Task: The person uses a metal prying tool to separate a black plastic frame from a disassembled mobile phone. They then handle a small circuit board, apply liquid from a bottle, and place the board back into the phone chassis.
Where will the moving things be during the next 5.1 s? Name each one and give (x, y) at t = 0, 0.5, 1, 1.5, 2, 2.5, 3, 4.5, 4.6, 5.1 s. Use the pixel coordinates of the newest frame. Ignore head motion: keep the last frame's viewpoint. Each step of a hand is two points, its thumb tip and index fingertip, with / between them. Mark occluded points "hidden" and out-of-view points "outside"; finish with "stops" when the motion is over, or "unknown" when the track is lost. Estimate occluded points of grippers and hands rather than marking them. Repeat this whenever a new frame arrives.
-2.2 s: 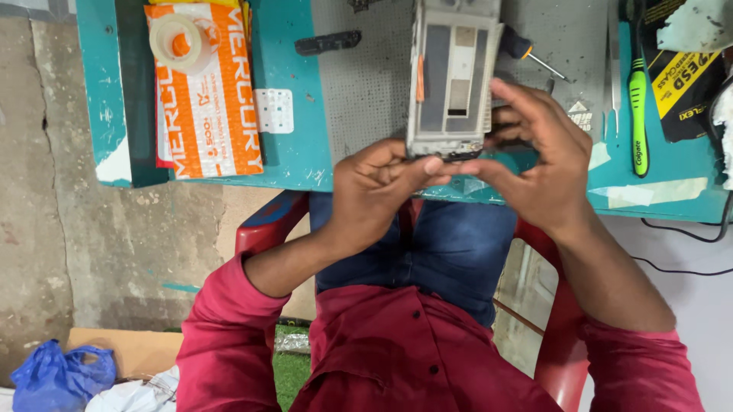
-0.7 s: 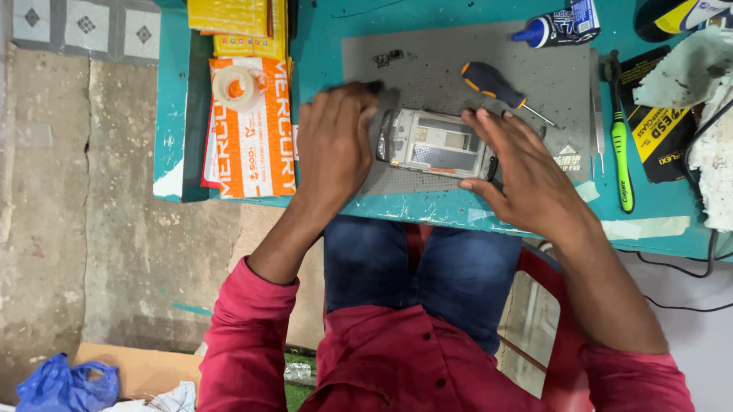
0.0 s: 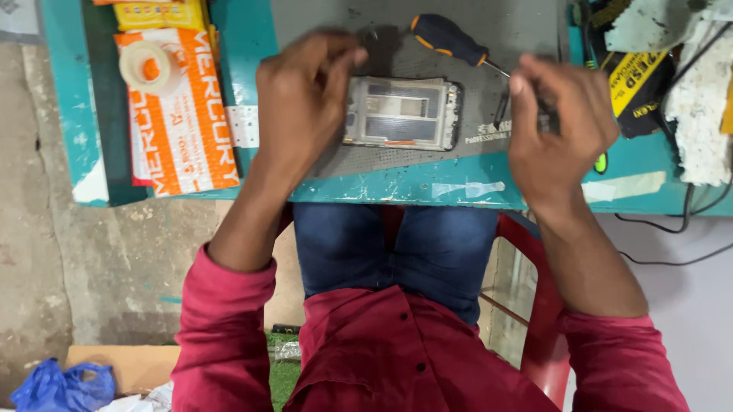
small circuit board: (366, 38) (394, 130) (388, 104) (385, 105) (390, 95) (382, 97) (379, 100) (376, 100) (375, 103) (368, 109)
left hand: (350, 59)/(350, 48) (380, 135)/(393, 116) (374, 121)/(386, 92) (371, 115)/(386, 85) (374, 112)/(387, 77) (367, 113)/(376, 83) (361, 117)/(372, 86) (365, 128)/(371, 80) (365, 130)/(370, 78) (370, 137)/(365, 75)
right hand: (517, 77)/(531, 62) (633, 33)/(663, 0) outside unknown

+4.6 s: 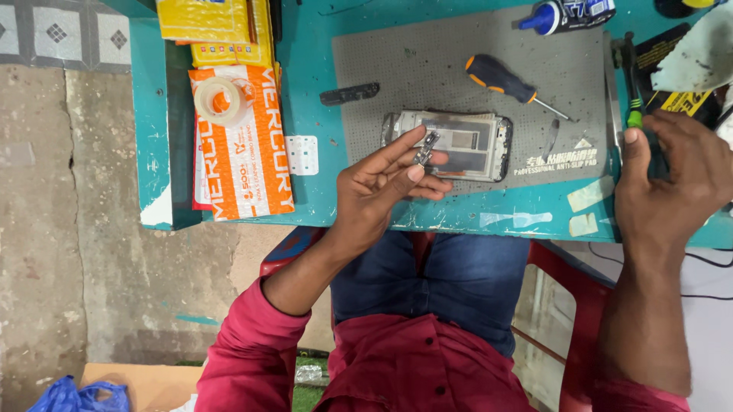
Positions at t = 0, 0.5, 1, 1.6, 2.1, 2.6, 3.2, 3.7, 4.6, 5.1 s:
small circuit board: (425, 149) (419, 153) (419, 154) (420, 153) (417, 149) (420, 150) (422, 157) (424, 145) (404, 125) (424, 146)
left hand: (413, 171)/(420, 127) (418, 178)/(416, 124) (420, 179)/(418, 127) (422, 178)/(418, 127) (421, 170)/(416, 121) (428, 176)/(421, 123) (429, 182)/(422, 128) (430, 166)/(418, 111) (413, 149)/(397, 97) (432, 170)/(418, 115)
right hand: (640, 155)/(646, 145) (634, 153)/(643, 144) (630, 150)/(640, 140) (638, 133)/(648, 127) (647, 129)/(661, 124) (663, 140)/(684, 127) (663, 145)/(684, 133) (672, 132)/(692, 122) outside outside

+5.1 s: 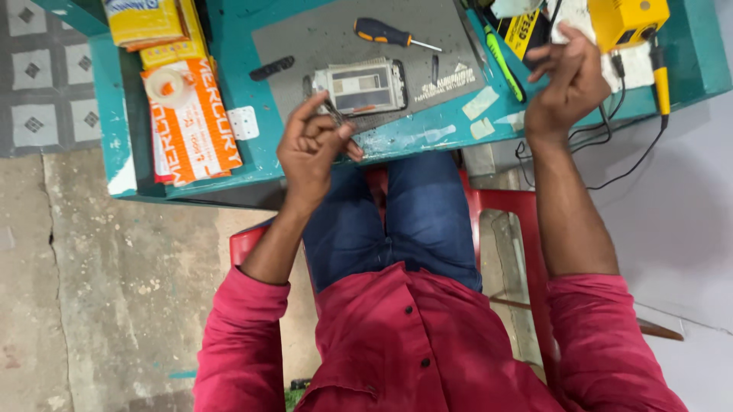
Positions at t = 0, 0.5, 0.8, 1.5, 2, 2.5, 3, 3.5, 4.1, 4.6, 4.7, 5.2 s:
small circuit board: (333, 113) (358, 133) (358, 135) (348, 121) (351, 123) (351, 120) (361, 127) (364, 150) (362, 145) (357, 140) (357, 137) (356, 121)
green and black toothbrush: (496, 50) (496, 50) (496, 50) (496, 50) (488, 23) (413, 93) (410, 116) (412, 99) (413, 93) (410, 100) (414, 91) (424, 103)
left hand: (344, 129)/(322, 91) (364, 148)/(357, 111) (362, 148)/(358, 112) (353, 134)/(347, 99) (355, 138)/(350, 101) (354, 136)/(348, 100) (360, 146)/(362, 107) (362, 153)/(372, 122) (365, 157)/(371, 117) (365, 149)/(368, 113) (364, 147)/(367, 113) (355, 133)/(360, 109)
right hand: (577, 43)/(559, 26) (470, 83)/(472, 87) (460, 88)/(463, 87) (493, 45)/(500, 35) (491, 39)/(496, 32) (429, 111)/(412, 90) (396, 133)/(372, 124) (370, 134)/(378, 128) (366, 127)/(376, 127) (364, 121)/(375, 126) (361, 126)/(377, 126) (386, 107)/(392, 109)

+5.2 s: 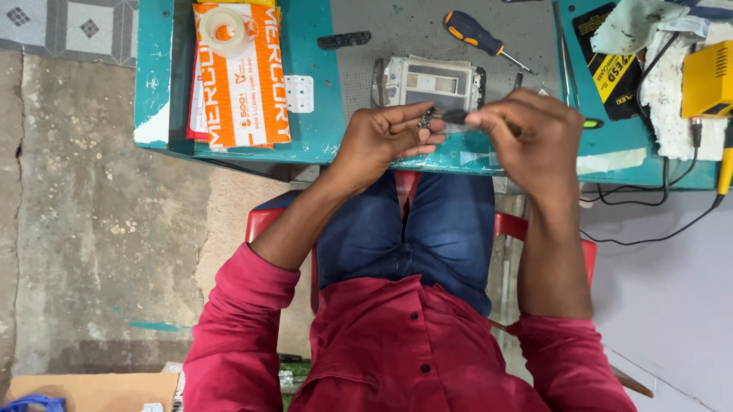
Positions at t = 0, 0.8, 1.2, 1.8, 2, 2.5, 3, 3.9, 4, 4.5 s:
small circuit board: (426, 118) (430, 129) (443, 129) (427, 130) (437, 127) stops
green and black toothbrush: (518, 120) (525, 115) (521, 143) (491, 142) (509, 135) (504, 135) (511, 136) (506, 138) (503, 139) (512, 129)
left hand: (425, 130)/(431, 105) (425, 135)/(437, 116) (432, 139)/(443, 117) (422, 130)/(436, 114) stops
right hand: (471, 113)/(477, 117) (476, 103)/(480, 107) (483, 122)/(491, 123) (456, 130)/(465, 129) (458, 121)/(464, 122) (459, 126)/(464, 126) (463, 123)/(468, 121) (465, 128)/(469, 126) (460, 127)/(465, 125) (465, 120)/(473, 119)

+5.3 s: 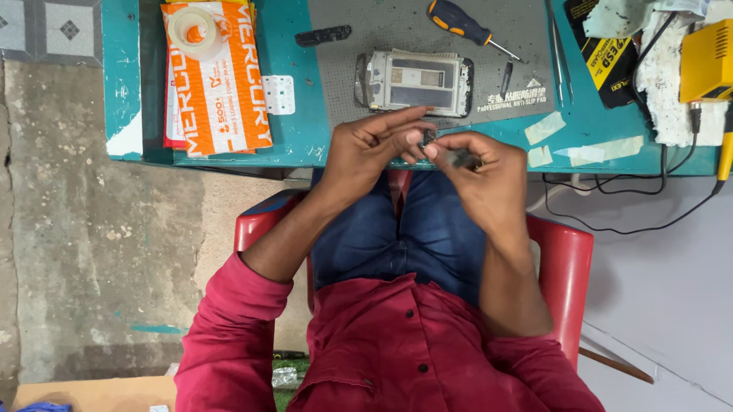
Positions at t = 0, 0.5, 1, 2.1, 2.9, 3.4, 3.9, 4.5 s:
green and black toothbrush: (465, 160) (484, 152) (487, 143) (514, 125) (493, 143) (506, 130) (496, 122) (521, 127)
left hand: (413, 137)/(423, 114) (407, 132)/(419, 127) (413, 142)/(423, 119) (410, 141)/(420, 125) (422, 150)/(420, 127) (419, 150)/(418, 129) (416, 141)/(415, 122) (420, 145)/(416, 121)
right hand: (430, 152)/(437, 146) (445, 142)/(460, 107) (444, 130)/(447, 119) (467, 121)/(463, 116) (445, 141)/(447, 132) (458, 124)/(458, 119) (461, 127)/(453, 122) (470, 126)/(465, 121)

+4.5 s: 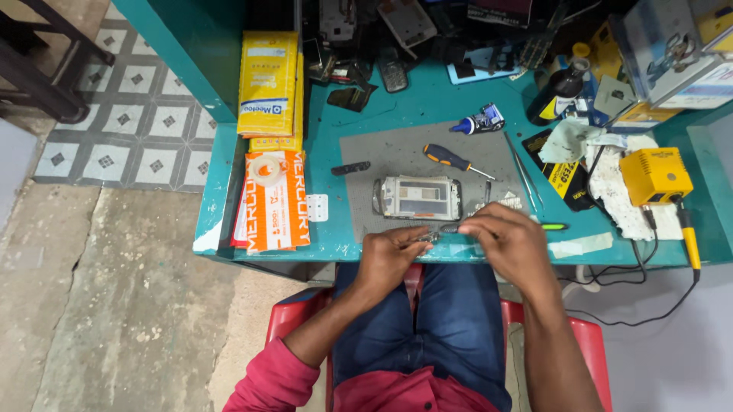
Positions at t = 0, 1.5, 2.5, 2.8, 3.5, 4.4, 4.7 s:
green and black toothbrush: (502, 228) (484, 229) (490, 219) (486, 220) (492, 228) (484, 232) (484, 231)
right hand: (464, 228)/(460, 224) (450, 233)/(444, 230) (451, 228)/(449, 225) (449, 231)/(447, 226) (459, 232)/(457, 225) (454, 232)/(451, 229) (454, 233)/(449, 229)

